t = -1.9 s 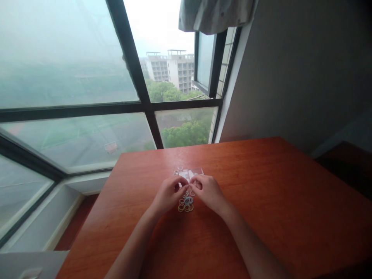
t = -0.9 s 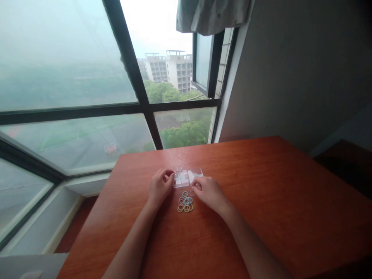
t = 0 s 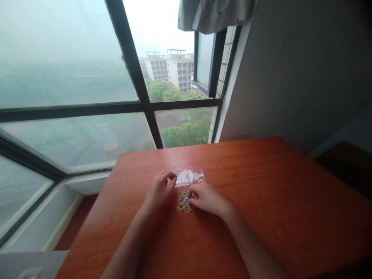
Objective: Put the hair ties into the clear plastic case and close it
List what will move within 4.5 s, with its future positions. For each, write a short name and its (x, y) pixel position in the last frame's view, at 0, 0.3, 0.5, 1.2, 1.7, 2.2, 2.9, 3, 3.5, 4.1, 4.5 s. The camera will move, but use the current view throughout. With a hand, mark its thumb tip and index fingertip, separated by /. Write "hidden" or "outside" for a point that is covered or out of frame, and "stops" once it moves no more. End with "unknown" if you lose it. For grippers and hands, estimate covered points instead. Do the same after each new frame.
light blue hair tie: (187, 201) (188, 199) (189, 186) (176, 176) (177, 181) (177, 181) hidden hidden hidden hidden hidden
light blue hair tie: hidden hidden (188, 200) (188, 200) (188, 200) (189, 200) (188, 186) (182, 182) (177, 180) hidden hidden
light blue hair tie: hidden hidden hidden hidden hidden hidden (189, 199) (189, 199) (189, 199) (189, 199) (190, 189)
left hand: (175, 180)/(176, 181) (176, 180)/(177, 181) (183, 182)/(184, 185) (173, 179)/(174, 181) (172, 180)/(174, 180) (173, 179)/(174, 180) (183, 185)/(184, 187) (180, 182)/(180, 184) (174, 180)/(175, 181) (173, 179)/(174, 180) (178, 180)/(179, 182)
right hand: (192, 200)/(189, 200) (193, 197)/(191, 199) (193, 187)/(192, 188) (192, 188)/(191, 189) (191, 197)/(190, 196) (193, 197)/(190, 199) (192, 187)/(192, 188) (194, 186)/(192, 188) (194, 197)/(191, 197) (194, 199)/(192, 199) (192, 188)/(192, 190)

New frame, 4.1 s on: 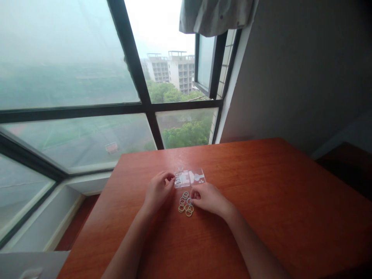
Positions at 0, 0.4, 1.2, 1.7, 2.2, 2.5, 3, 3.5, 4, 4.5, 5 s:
light blue hair tie: (189, 200) (190, 190) (185, 184) (178, 181) hidden hidden hidden hidden hidden hidden hidden
light blue hair tie: hidden (190, 201) (190, 201) (190, 201) (190, 201) (190, 202) (190, 197) (189, 188) (178, 182) (177, 183) hidden
mint green hair tie: (185, 195) (185, 195) (185, 195) (185, 195) (185, 195) (185, 195) (185, 195) (185, 195) (185, 195) (184, 193) (188, 188)
left hand: (173, 180)/(175, 181) (179, 181)/(180, 183) (182, 184)/(183, 186) (175, 181)/(176, 183) (173, 181)/(174, 181) (173, 181)/(174, 181) (175, 181)/(176, 181) (185, 188)/(187, 190) (175, 182)/(176, 184) (173, 180)/(174, 181) (179, 182)/(180, 184)
right hand: (195, 200)/(193, 200) (193, 189)/(193, 191) (193, 186)/(192, 188) (194, 194)/(192, 195) (193, 200)/(190, 198) (194, 202)/(191, 200) (194, 197)/(193, 198) (192, 189)/(193, 190) (193, 191)/(192, 192) (188, 193)/(187, 193) (190, 189)/(190, 190)

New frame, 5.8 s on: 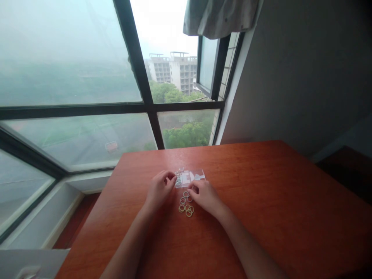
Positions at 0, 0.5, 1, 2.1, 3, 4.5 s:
mint green hair tie: (185, 195) (185, 195) (186, 194) (179, 182) (179, 182) hidden
mint green hair tie: (183, 201) (183, 201) (183, 201) (183, 201) (184, 202) (178, 182)
right hand: (190, 190)/(189, 192) (189, 195)/(189, 194) (189, 195)/(190, 197) (189, 194)/(189, 195) (189, 202)/(187, 202) (195, 184)/(194, 185)

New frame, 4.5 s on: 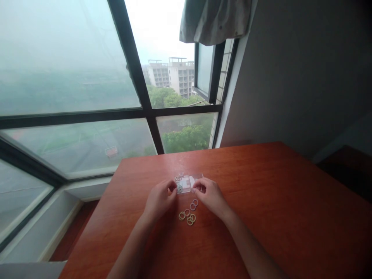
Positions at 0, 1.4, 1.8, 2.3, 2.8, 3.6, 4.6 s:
yellow-green hair tie: (190, 222) (190, 222) (190, 222) (190, 222) (191, 193) (190, 190) (179, 187)
left hand: (175, 189)/(176, 191) (174, 187)/(176, 190) (174, 188)/(176, 189) (175, 188)/(176, 190) (181, 187)/(180, 190) (186, 192)/(187, 194) (175, 183)/(177, 182)
right hand: (196, 189)/(194, 190) (198, 205)/(196, 205) (197, 204)/(195, 204) (193, 222)/(192, 220) (194, 195)/(193, 197) (195, 191)/(194, 193) (192, 203)/(190, 204)

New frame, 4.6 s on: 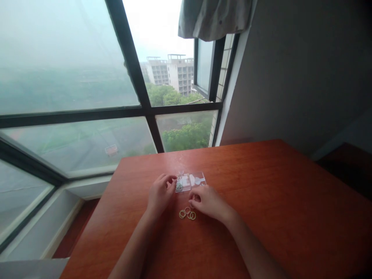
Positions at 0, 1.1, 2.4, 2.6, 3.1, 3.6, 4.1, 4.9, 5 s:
yellow hair tie: (190, 215) (187, 214) (181, 180) (181, 176) (185, 177) (185, 177) hidden hidden hidden
yellow hair tie: (182, 214) (182, 214) (182, 214) (182, 214) (182, 214) (181, 216) (184, 210) (183, 179) (183, 176)
right hand: (192, 201)/(190, 203) (185, 214)/(185, 215) (195, 192)/(193, 193) (193, 195)/(191, 196) (191, 202)/(187, 203) (184, 215)/(183, 215) (187, 207)/(186, 207) (196, 192)/(194, 192) (196, 194)/(195, 194)

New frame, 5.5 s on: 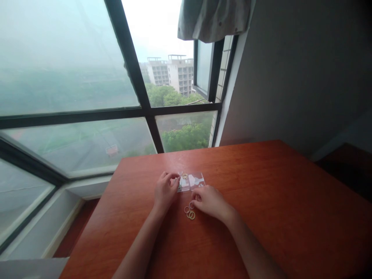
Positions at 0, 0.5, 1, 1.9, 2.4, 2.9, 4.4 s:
yellow hair tie: (192, 215) (192, 216) (189, 189) (184, 177) (184, 177) hidden hidden
yellow hair tie: (189, 214) (189, 214) (189, 214) (189, 214) (189, 214) (190, 217) (184, 177)
left hand: (179, 179)/(179, 179) (177, 185)/(180, 184) (184, 187)/(185, 188) (180, 178)/(181, 178) (179, 178)/(179, 178) (176, 182)/(178, 181) (180, 177)/(180, 178)
right hand: (195, 201)/(193, 202) (195, 213)/(191, 214) (195, 190)/(193, 190) (194, 198)/(193, 198) (194, 205)/(191, 206) (192, 214)/(191, 215) (194, 199)/(194, 199)

